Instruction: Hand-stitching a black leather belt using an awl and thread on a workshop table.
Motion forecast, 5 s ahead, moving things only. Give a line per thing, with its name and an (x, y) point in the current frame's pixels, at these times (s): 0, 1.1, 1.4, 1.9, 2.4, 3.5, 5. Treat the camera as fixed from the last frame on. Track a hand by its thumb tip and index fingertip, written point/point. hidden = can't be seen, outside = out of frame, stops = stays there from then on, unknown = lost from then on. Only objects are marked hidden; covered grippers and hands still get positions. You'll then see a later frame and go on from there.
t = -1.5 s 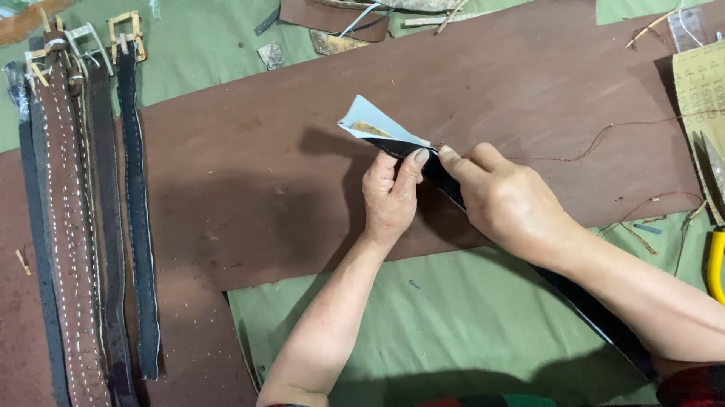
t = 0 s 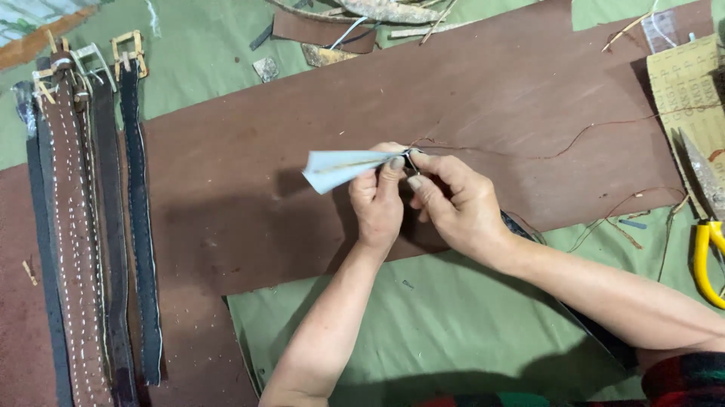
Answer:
black leather belt with pale blue lining: (512, 227) (490, 205) (486, 193) (500, 220) (513, 229) (501, 223) (512, 227)
wooden-handled awl: (412, 167) (410, 169) (410, 235) (419, 228) (430, 239) (431, 237) (439, 234)
reddish-brown thread: (555, 156) (555, 156) (555, 156) (562, 136) (586, 129) (572, 127) (463, 155)
left hand: (402, 155)/(405, 150) (401, 156)/(401, 152) (397, 154)/(403, 148) (423, 162)/(428, 156) (429, 179)/(446, 177) (429, 178)/(437, 174) (435, 187)/(443, 183)
right hand: (420, 178)/(411, 166) (414, 183)/(396, 176) (408, 203)/(411, 188) (450, 171)/(429, 152) (460, 146)/(463, 152) (452, 156)/(452, 160) (482, 139)/(479, 139)

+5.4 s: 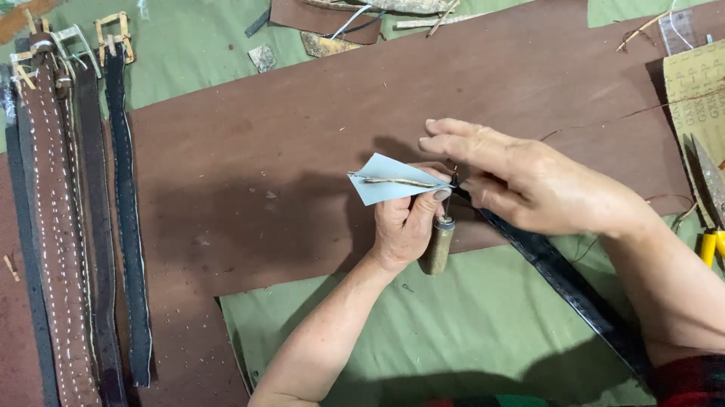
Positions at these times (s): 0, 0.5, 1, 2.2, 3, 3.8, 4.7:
black leather belt with pale blue lining: (523, 242) (515, 230) (518, 230) (430, 160) (490, 191) (497, 204) (517, 235)
wooden-handled awl: (441, 239) (439, 238) (439, 236) (420, 166) (413, 240) (406, 242) (418, 245)
reddish-brown thread: (551, 135) (597, 122) (602, 121) (540, 135) (540, 135) (540, 135) (552, 138)
left hand: (440, 187)/(444, 181) (438, 185)/(446, 179) (440, 184)/(445, 177) (401, 159)/(405, 148) (401, 160)/(405, 152) (405, 159)/(408, 152) (430, 175)/(438, 174)
right hand: (482, 183)/(429, 141) (472, 172)/(449, 154) (473, 165)/(465, 165) (419, 195)/(434, 178) (402, 213)/(412, 221) (399, 219)/(409, 223) (456, 181)/(429, 151)

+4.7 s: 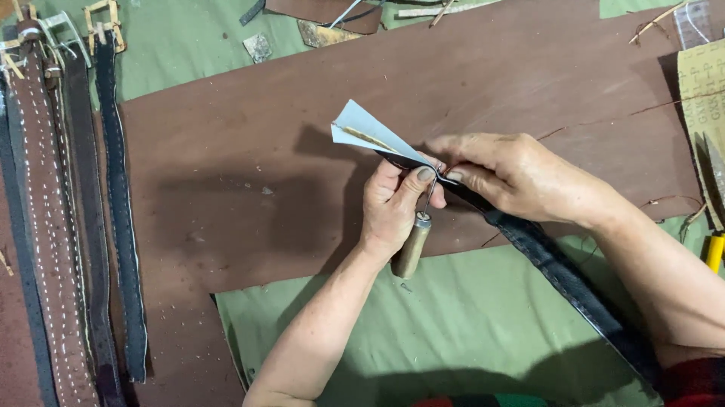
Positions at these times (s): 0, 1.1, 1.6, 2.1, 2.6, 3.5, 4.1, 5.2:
black leather belt with pale blue lining: (517, 231) (511, 224) (512, 225) (506, 225) (508, 220) (505, 252) (490, 303) (495, 231)
wooden-handled awl: (415, 240) (413, 238) (413, 237) (411, 239) (411, 243) (392, 307) (357, 402) (389, 294)
reddish-brown thread: (555, 131) (573, 124) (570, 124) (572, 124) (571, 120) (440, 168) (431, 196) (549, 129)
left hand: (429, 168)/(437, 167) (436, 170)/(436, 173) (437, 172)/(438, 165) (427, 165)/(432, 156) (431, 177)/(433, 175) (425, 200)/(430, 193) (397, 224)/(403, 217) (391, 178)/(396, 163)
right hand: (455, 175)/(428, 143) (449, 159)/(444, 157) (446, 158)/(446, 161) (447, 161)/(448, 163) (446, 159)/(445, 163) (446, 165)/(446, 162) (434, 211)/(434, 209) (397, 263)/(384, 246)

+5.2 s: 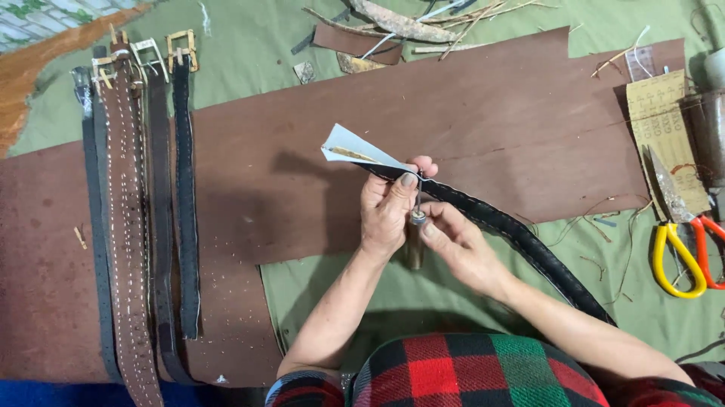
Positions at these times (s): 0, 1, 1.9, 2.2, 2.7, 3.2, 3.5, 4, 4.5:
black leather belt with pale blue lining: (485, 215) (493, 200) (464, 177) (492, 182) (456, 169) (514, 193) (491, 181) (535, 213) (482, 194)
wooden-handled awl: (416, 231) (450, 209) (432, 234) (416, 253) stops
left hand: (410, 175)/(414, 164) (406, 162)/(409, 150) (385, 154)/(377, 143) (413, 169)/(405, 160) (400, 157)/(399, 146) (424, 171)/(418, 160) (428, 170)/(422, 159) (429, 176)/(422, 168) (412, 161)/(410, 152)
right hand: (414, 232)/(404, 223) (433, 221)/(437, 211) (433, 237)/(434, 223) (428, 188)/(434, 180) (443, 182)/(449, 189) (431, 182)/(436, 190) (441, 198)/(440, 204) (468, 168)/(452, 195) (420, 231)/(429, 250)

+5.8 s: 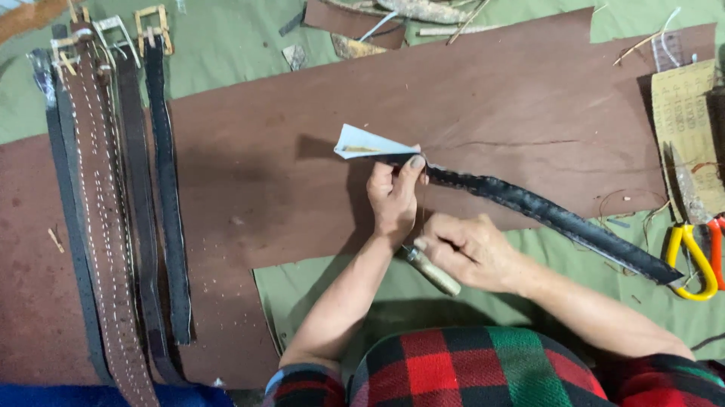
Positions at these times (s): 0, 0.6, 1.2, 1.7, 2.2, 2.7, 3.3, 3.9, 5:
black leather belt with pale blue lining: (505, 194) (494, 186) (509, 197) (437, 162) (508, 196) (511, 204) (444, 168) (430, 160) (450, 169)
reddish-brown thread: (521, 144) (527, 176) (523, 178) (546, 165) (520, 175) (527, 182) (547, 169) stops
left hand: (418, 153)/(416, 146) (408, 143)/(404, 136) (409, 143)/(404, 137) (413, 143)/(410, 145) (414, 144)/(408, 145) (414, 146)/(408, 145) (415, 147)/(409, 148) (416, 145)/(412, 149) (420, 153)/(417, 153)
right hand: (420, 236)/(429, 253) (466, 233)/(469, 226) (424, 161)/(429, 154) (439, 157)/(444, 157) (436, 170)/(433, 187) (421, 215)/(423, 219) (463, 173)/(447, 162) (482, 180)/(453, 162) (488, 179)/(454, 124)

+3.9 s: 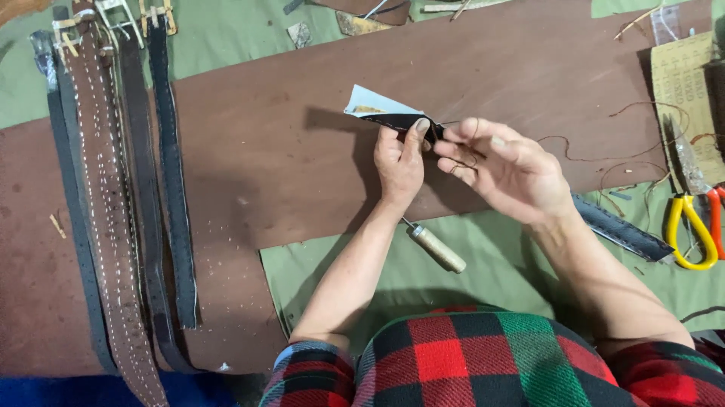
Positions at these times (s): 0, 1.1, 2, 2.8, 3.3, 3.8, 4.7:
black leather belt with pale blue lining: (437, 133) (457, 141) (538, 180) (555, 189) (464, 143) (477, 150) (469, 144)
reddish-brown thread: (553, 138) (555, 133) (546, 135) (552, 133) (548, 140) (572, 151) (568, 151)
right hand: (492, 146)/(463, 129) (500, 139)/(463, 91) (458, 160)/(444, 142) (485, 145)/(482, 106) (501, 157)/(485, 137) (498, 148)/(499, 135) (478, 138)/(480, 139)

